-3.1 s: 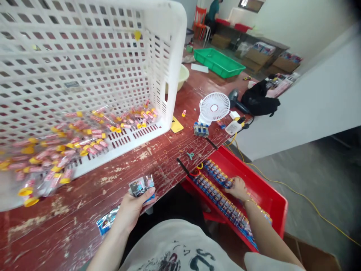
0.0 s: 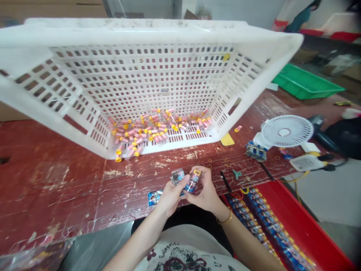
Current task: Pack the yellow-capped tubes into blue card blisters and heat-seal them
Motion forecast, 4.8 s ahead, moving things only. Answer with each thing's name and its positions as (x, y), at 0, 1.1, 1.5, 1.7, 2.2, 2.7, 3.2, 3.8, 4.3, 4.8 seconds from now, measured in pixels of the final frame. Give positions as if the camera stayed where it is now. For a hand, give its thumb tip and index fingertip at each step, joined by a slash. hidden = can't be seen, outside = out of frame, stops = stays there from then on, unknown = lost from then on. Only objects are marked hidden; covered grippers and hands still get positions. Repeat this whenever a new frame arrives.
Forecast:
stack of blue printed sleeves: (179, 178) (187, 186) (171, 183) (169, 181) (173, 183) (172, 179) (175, 182) (181, 190) (190, 191) (168, 186)
yellow-capped tube: hidden hidden hidden (198, 138) (186, 160) (182, 183) (187, 184) (247, 206) (288, 236) hidden
left hand: (188, 176)/(191, 177) (194, 185)/(193, 183) (180, 182)/(180, 181) (176, 178)/(179, 179) (185, 184)/(181, 181) (182, 174)/(187, 176) (189, 183)/(189, 182) (193, 192)/(190, 187) (198, 190)/(197, 189) (175, 184)/(176, 184)
right hand: (186, 192)/(194, 171) (269, 210)/(283, 208) (191, 133)/(190, 129) (196, 138)/(195, 137) (187, 165)/(190, 159) (178, 210)/(181, 173) (180, 199)/(186, 175) (238, 210)/(251, 200) (277, 236)/(292, 233) (196, 165)/(196, 162)

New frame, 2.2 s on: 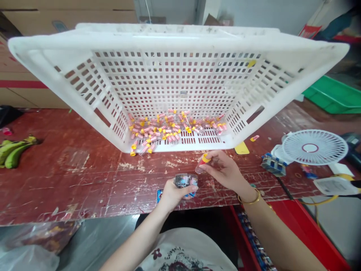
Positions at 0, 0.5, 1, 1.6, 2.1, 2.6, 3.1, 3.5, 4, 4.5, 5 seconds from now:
stack of blue printed sleeves: (186, 184) (186, 179) (188, 182) (192, 192) (201, 194) (180, 185) (167, 183) (173, 182) (173, 178) (177, 181) (180, 183)
yellow-capped tube: (202, 163) (195, 184) (200, 187) (260, 222) (306, 266) hidden hidden hidden hidden hidden hidden
yellow-capped tube: hidden hidden hidden hidden hidden hidden (186, 141) (185, 162) (183, 181) (190, 181) (193, 185)
left hand: (198, 186)/(194, 183) (197, 176)/(200, 179) (203, 185)/(202, 185) (205, 195)/(201, 190) (210, 195)/(208, 193) (187, 184)/(187, 185) (177, 181)/(176, 181) (184, 183)/(181, 183) (186, 175)/(188, 172) (192, 183)/(192, 183) (197, 188)/(196, 184)
right hand: (204, 168)/(207, 162) (189, 210)/(195, 174) (191, 200)/(199, 178) (250, 224)/(266, 216) (291, 263)/(310, 263) (209, 169)/(209, 166) (186, 146)/(186, 136) (185, 167)/(189, 159) (182, 190)/(185, 173) (182, 196)/(190, 176) (189, 198)/(195, 178)

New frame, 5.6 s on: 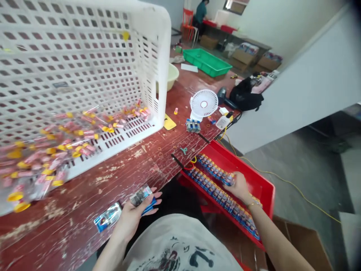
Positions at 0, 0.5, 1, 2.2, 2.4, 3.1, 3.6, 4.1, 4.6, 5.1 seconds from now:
stack of blue printed sleeves: (143, 199) (139, 199) (95, 221) (105, 206) (103, 206) (104, 200) (105, 203) (133, 196) (139, 191) (114, 202)
yellow-capped tube: hidden hidden hidden (103, 177) (103, 180) (119, 193) (123, 192) (236, 181) (235, 183) hidden
left hand: (153, 194)/(153, 189) (147, 192)/(150, 188) (99, 210)/(106, 205) (114, 197)/(119, 194) (116, 199)/(116, 196) (115, 191)/(124, 187) (121, 197)/(124, 190) (143, 191)/(144, 188) (148, 187)/(148, 184) (120, 193)/(126, 189)
right hand: (223, 184)/(229, 175) (230, 186)/(238, 177) (105, 161)/(100, 159) (108, 182)/(108, 172) (110, 183)/(107, 174) (116, 212)/(118, 184) (120, 210)/(118, 184) (227, 184)/(236, 176) (229, 189)/(236, 180) (169, 164)/(168, 160)

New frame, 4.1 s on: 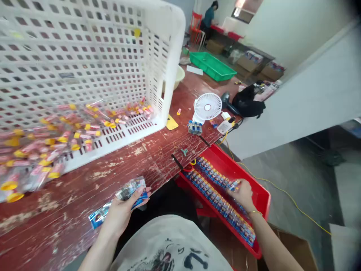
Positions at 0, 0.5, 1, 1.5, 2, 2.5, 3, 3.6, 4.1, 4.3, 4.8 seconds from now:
stack of blue printed sleeves: (133, 192) (140, 187) (114, 197) (79, 215) (98, 206) (105, 204) (101, 199) (104, 199) (126, 203) (136, 207) (148, 210)
yellow-capped tube: hidden hidden hidden (97, 155) (93, 170) (105, 174) (115, 192) (122, 187) (162, 175) (219, 180) (236, 190)
left hand: (144, 188)/(144, 185) (149, 184)/(148, 181) (121, 188)/(126, 185) (84, 204)/(96, 201) (111, 198)/(114, 199) (116, 198)/(120, 197) (113, 185)/(124, 185) (120, 190)/(125, 187) (132, 191)/(138, 184) (147, 201)/(149, 196) (157, 204)/(155, 195)
right hand: (226, 188)/(235, 181) (226, 193)/(234, 185) (170, 163)/(170, 159) (94, 162)/(93, 149) (99, 180)/(95, 167) (109, 180)/(105, 169) (112, 221)/(113, 182) (120, 206)/(119, 180) (155, 190)/(161, 166) (213, 186)/(221, 175) (230, 196)/(237, 187)

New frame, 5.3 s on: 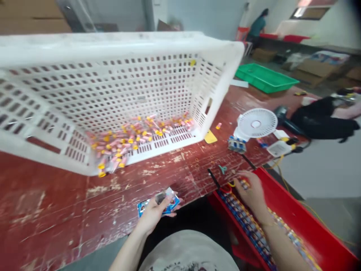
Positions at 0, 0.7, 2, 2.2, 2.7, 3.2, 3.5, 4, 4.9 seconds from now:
stack of blue printed sleeves: (168, 200) (153, 190) (161, 194) (164, 194) (160, 195) (158, 189) (159, 190) (161, 191) (187, 191)
yellow-capped tube: hidden (185, 147) (174, 181) (178, 173) (166, 177) (169, 186) (172, 185) (174, 186) (317, 260)
left hand: (174, 195)/(176, 193) (160, 185)/(164, 183) (172, 192)/(173, 189) (171, 191)/(173, 189) (174, 196)/(171, 193) (170, 183)/(174, 184) (173, 186)/(174, 186) (176, 189)/(177, 187) (198, 191)/(194, 184)
right hand: (237, 182)/(240, 177) (187, 143)/(189, 145) (166, 185)/(172, 186) (171, 172)/(174, 172) (164, 170)/(169, 167) (165, 205)/(170, 177) (167, 202)/(171, 180) (169, 203)/(173, 180) (325, 244)/(324, 250)

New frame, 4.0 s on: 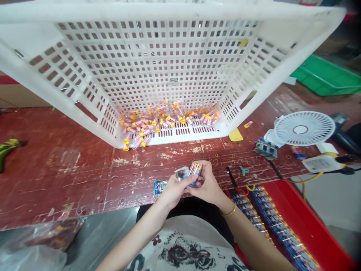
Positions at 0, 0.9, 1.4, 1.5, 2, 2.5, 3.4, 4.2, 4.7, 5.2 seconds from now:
stack of blue printed sleeves: (182, 175) (205, 181) (205, 178) (204, 178) (198, 181) (177, 177) (180, 175) (182, 174) (184, 176) (187, 177)
yellow-capped tube: (195, 173) outside outside outside hidden hidden hidden hidden hidden hidden
yellow-capped tube: hidden hidden hidden hidden hidden hidden (196, 156) (197, 171) (199, 174) (202, 174)
left hand: (198, 176)/(197, 175) (218, 183)/(212, 176) (217, 179)/(211, 174) (216, 178)/(210, 173) (210, 180)/(205, 178) (187, 174)/(185, 173) (194, 177)/(189, 175) (198, 172)/(197, 172) (199, 175)/(198, 175) (200, 175)/(198, 175)
right hand: (187, 187)/(195, 167) outside outside (327, 270)/outside (309, 243)/(312, 243) unknown

